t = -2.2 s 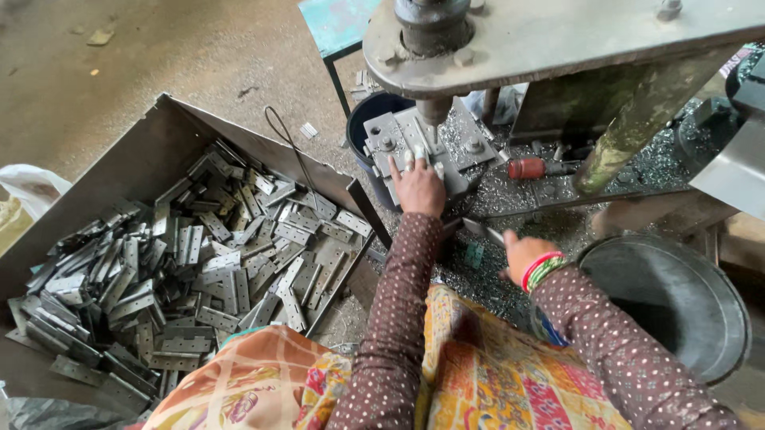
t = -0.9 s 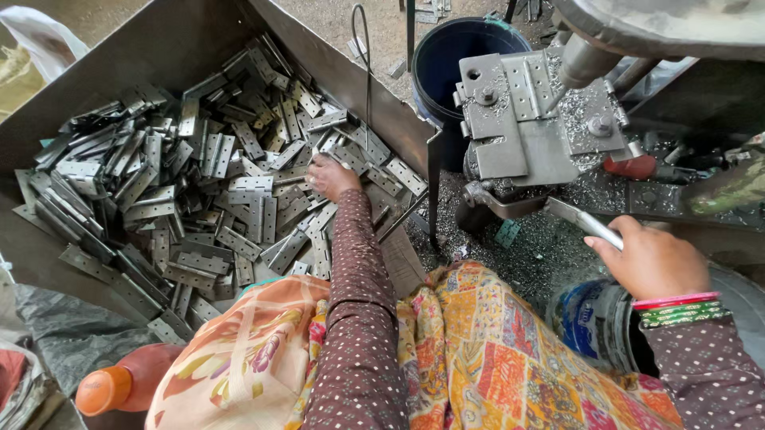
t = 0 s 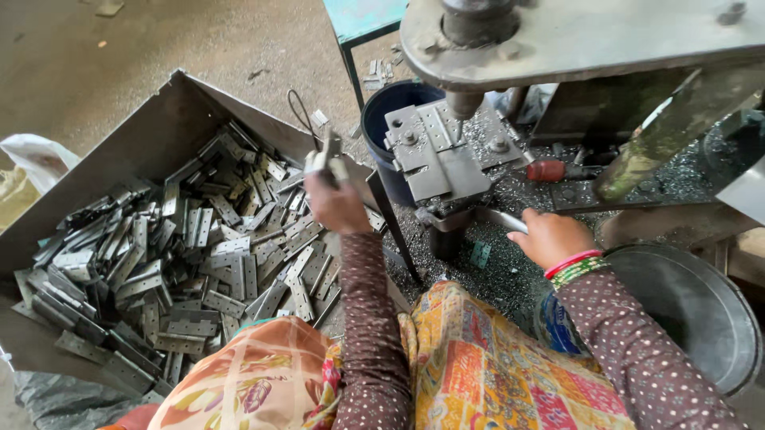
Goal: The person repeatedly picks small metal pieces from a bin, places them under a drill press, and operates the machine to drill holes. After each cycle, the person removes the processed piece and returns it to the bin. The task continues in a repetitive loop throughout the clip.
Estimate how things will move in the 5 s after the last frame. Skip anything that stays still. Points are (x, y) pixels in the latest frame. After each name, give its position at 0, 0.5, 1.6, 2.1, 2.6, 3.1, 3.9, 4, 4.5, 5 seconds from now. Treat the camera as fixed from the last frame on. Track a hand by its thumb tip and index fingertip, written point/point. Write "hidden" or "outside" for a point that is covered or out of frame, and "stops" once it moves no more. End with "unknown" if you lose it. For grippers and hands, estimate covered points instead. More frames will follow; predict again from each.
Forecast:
metal drill press lever: (504, 220) (508, 223) (502, 234) (504, 234) (504, 247) (505, 254) (504, 217) (503, 218) (503, 223) (502, 244)
steel hinge: (327, 155) (463, 175) (450, 149) (446, 144) (445, 138) (443, 129) (462, 163) (452, 153) (457, 179) (449, 158)
left hand: (334, 167)/(327, 170) (471, 208)/(459, 191) (462, 178)/(457, 178) (454, 179)/(454, 178) (451, 172)/(451, 171) (451, 172)/(453, 175) (462, 185)/(459, 175) (464, 168)/(461, 155) (467, 201)/(447, 181) (457, 183)/(452, 178)
right hand: (511, 235)/(532, 226) (511, 239)/(530, 228) (528, 268)/(535, 250) (524, 277)/(539, 252) (523, 298)/(535, 265) (521, 311)/(532, 270) (518, 211)/(541, 193) (517, 212)/(538, 197) (513, 215)/(533, 216) (522, 266)/(531, 250)

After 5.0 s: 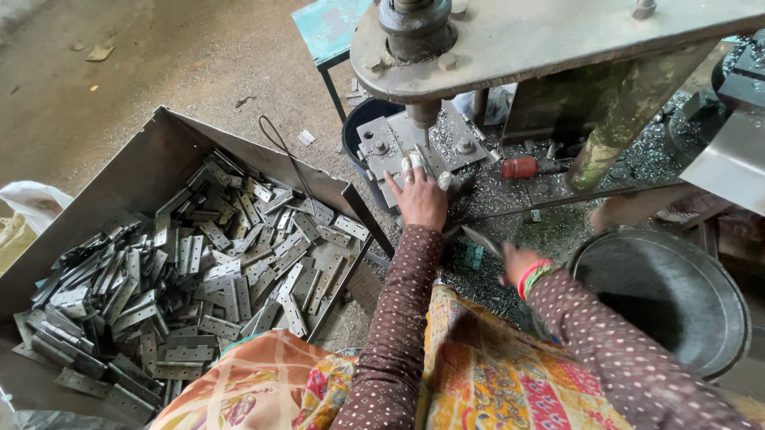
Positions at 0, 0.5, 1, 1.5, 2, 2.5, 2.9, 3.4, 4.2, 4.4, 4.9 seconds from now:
metal drill press lever: (483, 240) (477, 232) (483, 245) (482, 241) (483, 248) (486, 245) (488, 220) (483, 210) (482, 210) (477, 215) (476, 214)
steel hinge: (423, 164) (424, 168) (425, 165) (420, 148) (419, 148) (413, 136) stops
steel hinge: hidden hidden hidden hidden hidden hidden hidden hidden (301, 215) (297, 182) (427, 177)
left hand: (432, 187)/(428, 183) (438, 198)/(433, 206) (436, 194)/(434, 195) (430, 190)/(431, 198) (426, 181)/(427, 180) (421, 173)/(422, 172) (354, 207)/(344, 200) (326, 229)/(315, 222) (307, 229)/(285, 234) (303, 203)/(285, 199) (417, 201)/(407, 189)
right hand: (504, 259)/(511, 243) (499, 264)/(510, 244) (508, 278)/(511, 250) (504, 282)/(505, 249) (502, 287)/(508, 256) (509, 273)/(514, 247) (502, 247)/(517, 229) (487, 219)/(502, 207) (487, 218)/(504, 209) (485, 223)/(504, 216) (487, 227)/(504, 217)

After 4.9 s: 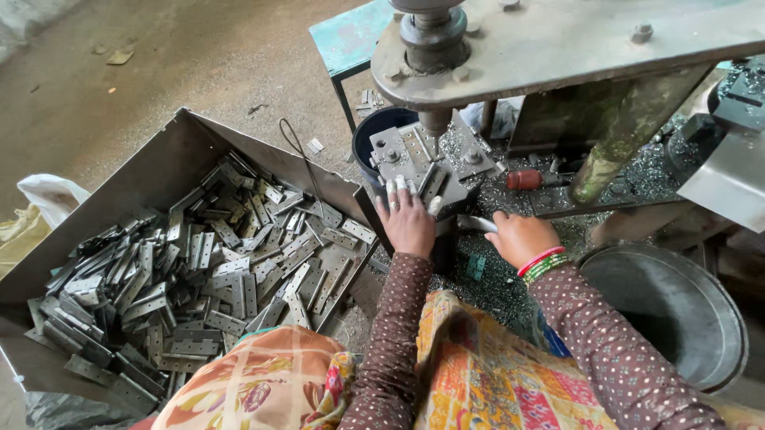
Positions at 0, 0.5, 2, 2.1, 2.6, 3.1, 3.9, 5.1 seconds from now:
metal drill press lever: (478, 223) (479, 228) (485, 250) (487, 263) (486, 256) (485, 242) (488, 261) (479, 228)
steel hinge: (432, 186) (437, 181) (431, 166) (431, 169) (425, 160) (425, 160) (423, 146) (441, 182)
left hand: (421, 209)/(412, 197) (443, 204)/(441, 195) (435, 200)/(434, 199) (435, 202)/(436, 201) (431, 192)/(432, 189) (432, 197)/(432, 192) (430, 186)/(432, 188) (451, 214)/(444, 208)
right hand: (489, 237)/(506, 228) (489, 242)/(506, 234) (505, 294)/(513, 257) (501, 310)/(510, 267) (507, 288)/(513, 261) (502, 274)/(512, 252) (506, 304)/(517, 279) (490, 217)/(508, 206)

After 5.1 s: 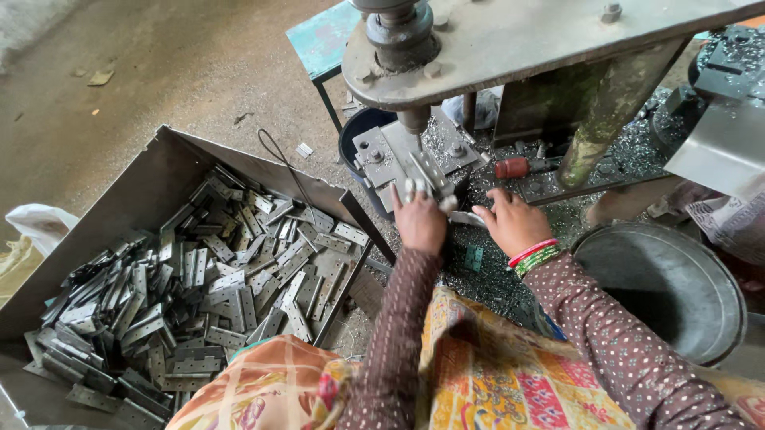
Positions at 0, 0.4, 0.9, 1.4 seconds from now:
steel hinge: (426, 174) (438, 197) (390, 170) (432, 180)
left hand: (438, 206)/(430, 200) (426, 202)/(426, 197) (404, 171)/(398, 162) (451, 215)/(434, 209)

